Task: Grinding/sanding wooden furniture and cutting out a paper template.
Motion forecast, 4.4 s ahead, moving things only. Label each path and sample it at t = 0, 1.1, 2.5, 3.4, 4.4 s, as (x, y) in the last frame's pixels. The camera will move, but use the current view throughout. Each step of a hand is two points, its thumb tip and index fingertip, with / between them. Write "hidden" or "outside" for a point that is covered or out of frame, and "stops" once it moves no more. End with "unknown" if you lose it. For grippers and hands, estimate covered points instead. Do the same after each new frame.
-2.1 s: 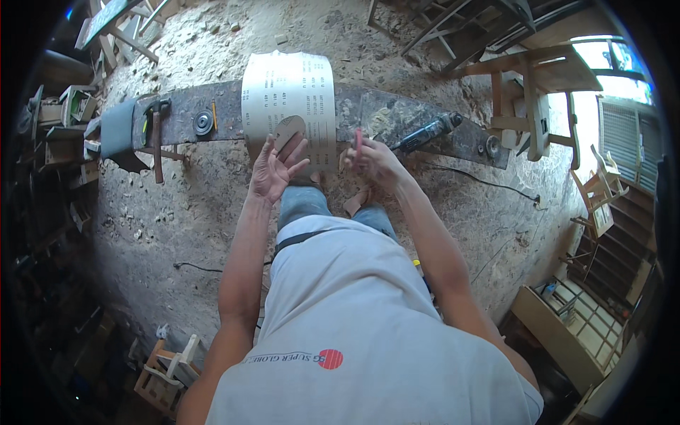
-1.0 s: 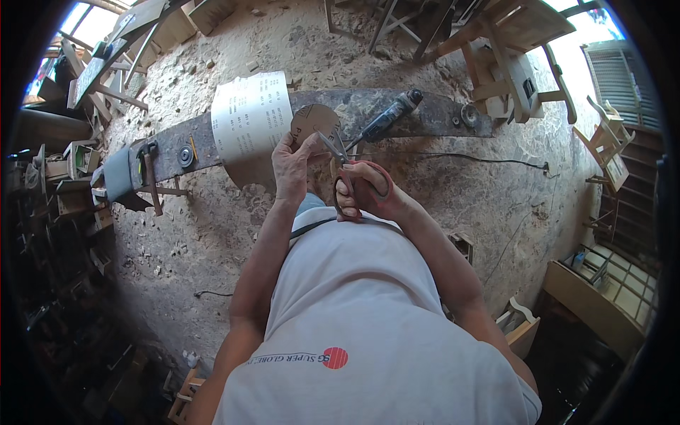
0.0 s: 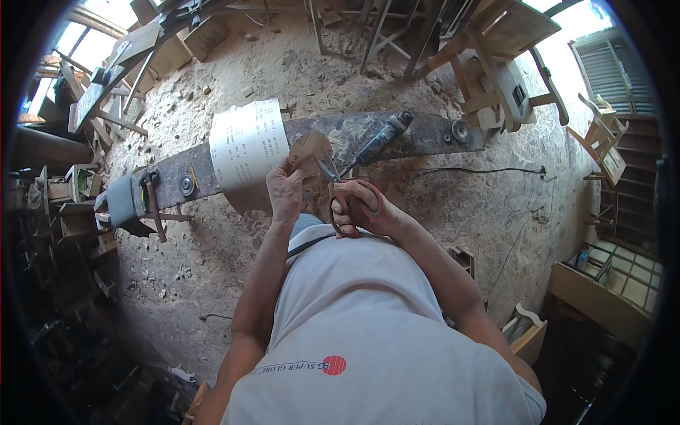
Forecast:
round brown sandpaper disc: (309, 152) (319, 146) (330, 153) (328, 164) (331, 135)
red-handled scissors: (342, 186) (342, 182) (360, 182) (365, 188) (354, 174)
left hand: (308, 160)/(308, 154) (306, 132)/(313, 140) (345, 125)/(325, 142) (366, 150)/(330, 150) (328, 142)/(331, 137)
right hand: (342, 184)/(345, 211) (341, 198)/(359, 212) (357, 197)/(371, 209) (368, 206)/(386, 218) (356, 187)/(369, 188)

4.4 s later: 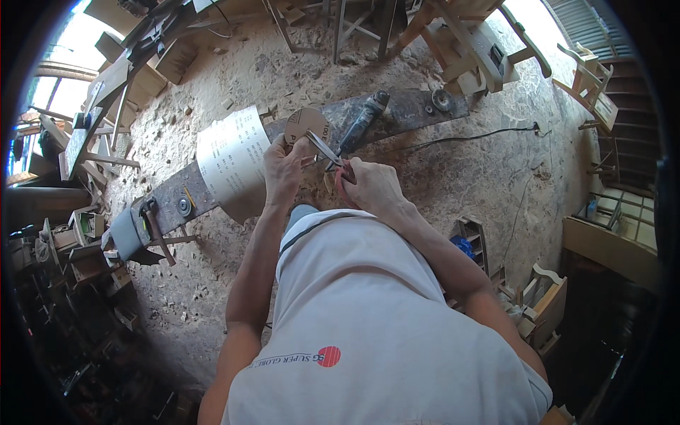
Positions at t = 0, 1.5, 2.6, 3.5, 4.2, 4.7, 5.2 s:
round brown sandpaper disc: (306, 130) (276, 129) (327, 149) (328, 149) (294, 137) (315, 145) (322, 146)
red-handled scissors: (337, 163) (325, 174) (336, 161) (336, 160) (326, 167) (330, 166) (332, 159)
left hand: (304, 137)/(307, 132) (275, 133)/(274, 133) (314, 146)/(323, 147) (315, 148)/(318, 146) (298, 148)/(291, 140) (304, 152)/(308, 148) (306, 148)/(318, 151)
right hand: (341, 175)/(355, 174) (325, 183)/(335, 181) (331, 191)/(335, 184) (331, 173)/(341, 187) (323, 178)/(334, 195) (318, 170)/(321, 188) (324, 171)/(335, 186)

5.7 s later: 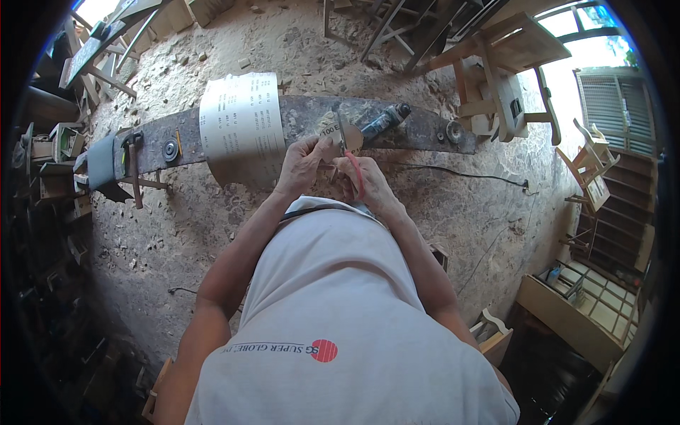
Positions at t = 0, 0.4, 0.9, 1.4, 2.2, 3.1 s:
round brown sandpaper disc: (339, 133) (331, 137) (324, 131) (325, 139) (336, 144) (310, 114)
left hand: (327, 137)/(335, 148) (320, 133)/(327, 138) (308, 125)/(316, 129) (313, 128)/(320, 136) (325, 133)/(330, 145) (308, 123)/(304, 114)
right hand: (339, 159)/(340, 181) (336, 162)/(338, 181) (337, 174)/(343, 190) (328, 177)/(338, 186) (333, 166)/(337, 182) (332, 156)/(333, 177)

